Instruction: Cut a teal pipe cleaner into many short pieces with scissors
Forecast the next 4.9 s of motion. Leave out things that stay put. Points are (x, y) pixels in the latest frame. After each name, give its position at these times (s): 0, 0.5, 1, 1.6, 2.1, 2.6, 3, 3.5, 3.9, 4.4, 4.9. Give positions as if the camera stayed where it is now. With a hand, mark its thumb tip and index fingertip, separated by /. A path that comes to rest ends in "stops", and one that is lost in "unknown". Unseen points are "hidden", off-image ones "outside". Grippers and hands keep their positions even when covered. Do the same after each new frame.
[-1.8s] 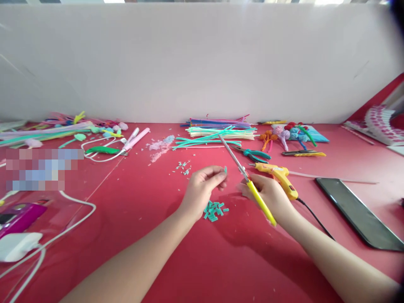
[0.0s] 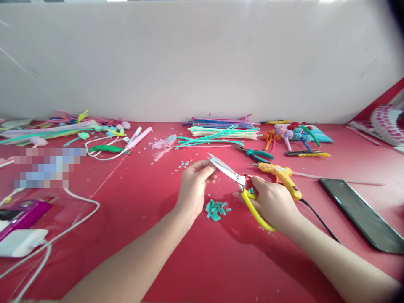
yellow and red handled scissors: (242, 182) (243, 181) (246, 178) (257, 175) (256, 174) (261, 170) (258, 171) (251, 175) (248, 185) (251, 182) (245, 181)
short teal pipe cleaner piece: (213, 162) (213, 161) (217, 163) (244, 193) (239, 183) hidden hidden hidden hidden hidden hidden
short teal pipe cleaner piece: hidden hidden hidden hidden hidden hidden hidden hidden (237, 199) (241, 196) (217, 162)
left hand: (215, 167)/(216, 166) (215, 167)/(216, 166) (219, 167)/(218, 169) (243, 195)/(242, 198) (241, 187)/(237, 189) (239, 188)/(238, 190) (226, 187)/(228, 190) (226, 200)/(227, 205) (237, 198)/(239, 200) (245, 199)/(243, 203) (218, 166)/(220, 165)
right hand: (242, 192)/(255, 193) (244, 192)/(257, 194) (245, 190)/(257, 192) (253, 191)/(254, 195) (251, 190)/(249, 193) (254, 183)/(260, 190) (258, 177)/(263, 184) (253, 183)/(258, 187) (246, 199)/(247, 204) (247, 194)/(250, 199) (245, 191)/(255, 190)

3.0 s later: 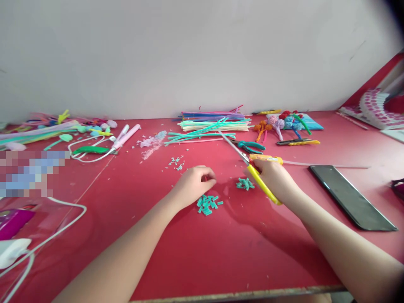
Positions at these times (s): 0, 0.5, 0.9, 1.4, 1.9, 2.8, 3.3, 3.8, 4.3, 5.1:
yellow and red handled scissors: (247, 163) (241, 167) (237, 178) (240, 175) (235, 174) (233, 175) (234, 174) (237, 171) (248, 167) (237, 172)
short teal pipe cleaner piece: hidden hidden (226, 193) (230, 190) (204, 157) (199, 154) (199, 155) (201, 156) (232, 181) (213, 163)
left hand: (215, 182)/(218, 184) (216, 194)/(217, 200) (226, 192)/(228, 194) (233, 193)/(232, 196) (204, 161)/(206, 160) (201, 161)/(203, 160) (201, 160)/(203, 159) (204, 161)/(206, 159) (232, 183)/(235, 190) (216, 167)/(217, 168)
right hand: (248, 169)/(253, 176) (242, 176)/(248, 179) (235, 193)/(237, 197) (236, 187)/(239, 192) (234, 184)/(244, 183) (236, 184)/(244, 183) (234, 184)/(245, 183) (235, 182)/(248, 182) (238, 181)/(243, 190) (234, 185)/(245, 185)

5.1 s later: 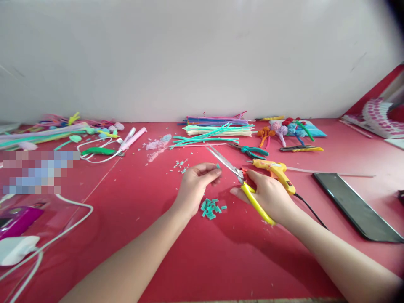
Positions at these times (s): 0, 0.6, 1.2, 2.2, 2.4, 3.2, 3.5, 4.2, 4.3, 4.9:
yellow and red handled scissors: (242, 177) (238, 179) (238, 179) (241, 176) (250, 174) (240, 177) (238, 179) (238, 180) (238, 180) (241, 176)
short teal pipe cleaner piece: (218, 167) (206, 160) (205, 158) (217, 166) (231, 179) (214, 164) (207, 159) (207, 159) (206, 159) (210, 160)
left hand: (221, 171)/(223, 172) (209, 165)/(214, 165) (207, 165)/(212, 165) (218, 169)/(222, 171) (231, 181)/(235, 189) (217, 169)/(217, 168) (210, 165)/(211, 164) (209, 164)/(210, 163) (209, 164)/(210, 163) (212, 165)/(214, 164)

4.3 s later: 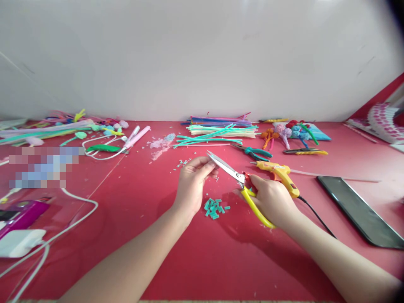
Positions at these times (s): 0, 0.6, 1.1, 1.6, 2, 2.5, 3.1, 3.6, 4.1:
yellow and red handled scissors: (242, 180) (245, 177) (262, 171) (246, 176) (240, 180) (241, 181) (241, 180) (260, 171) (257, 169)
short teal pipe cleaner piece: (212, 158) (216, 160) (243, 186) (228, 170) (213, 160) (212, 158) (212, 159) (237, 180) hidden
left hand: (215, 164)/(215, 162) (217, 165)/(220, 164) (243, 186)/(245, 194) (231, 175)/(231, 176) (214, 165)/(215, 162) (214, 165)/(214, 162) (214, 164)/(214, 162) (237, 184)/(238, 187) (229, 179)/(229, 184)
right hand: (240, 191)/(255, 193) (243, 188)/(256, 191) (250, 186)/(255, 195) (244, 190)/(254, 191) (240, 190)/(251, 191) (239, 190)/(251, 192) (243, 188)/(254, 193) (247, 183)/(248, 187) (258, 177)/(261, 183)

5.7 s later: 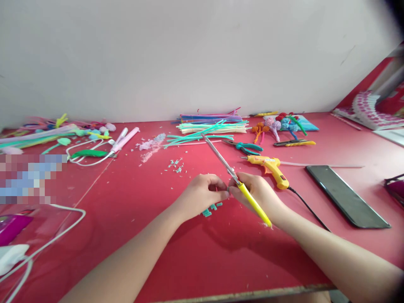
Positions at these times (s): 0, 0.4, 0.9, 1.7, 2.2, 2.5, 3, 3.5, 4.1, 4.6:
yellow and red handled scissors: (237, 179) (238, 171) (232, 175) (232, 175) (232, 175) (234, 173) (247, 169) (236, 175) stops
short teal pipe cleaner piece: (227, 190) (216, 167) (201, 159) (200, 159) (200, 159) (205, 162) (231, 183) (216, 168) (202, 158) (202, 159)
left hand: (230, 194)/(228, 195) (219, 173)/(218, 173) (203, 165)/(204, 163) (202, 165)/(204, 163) (202, 164)/(204, 163) (208, 166)/(209, 165) (231, 186)/(233, 193) (219, 174)/(219, 173) (204, 164)/(207, 163) (205, 163)/(208, 161)
right hand: (235, 190)/(235, 193) (233, 185)/(243, 185) (232, 185)/(242, 181) (235, 185)/(242, 183) (233, 184)/(246, 185) (234, 184)/(246, 186) (237, 185)/(238, 186) (231, 189)/(241, 188) stops

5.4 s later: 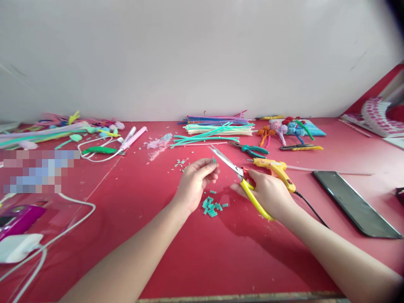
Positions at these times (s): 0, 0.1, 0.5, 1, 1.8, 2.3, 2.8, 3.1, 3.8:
yellow and red handled scissors: (242, 175) (243, 173) (254, 171) (248, 175) (240, 178) (240, 178) (242, 176) (251, 172) (252, 173)
short teal pipe cleaner piece: (214, 161) (220, 166) (238, 187) (234, 182) (213, 159) (212, 158) (213, 160) (227, 169) (236, 181)
left hand: (216, 166)/(218, 165) (221, 171)/(223, 171) (238, 189)/(239, 196) (236, 184)/(235, 187) (214, 166)/(216, 163) (214, 165)/(217, 162) (217, 166)/(218, 165) (226, 173)/(229, 176) (238, 185)/(237, 186)

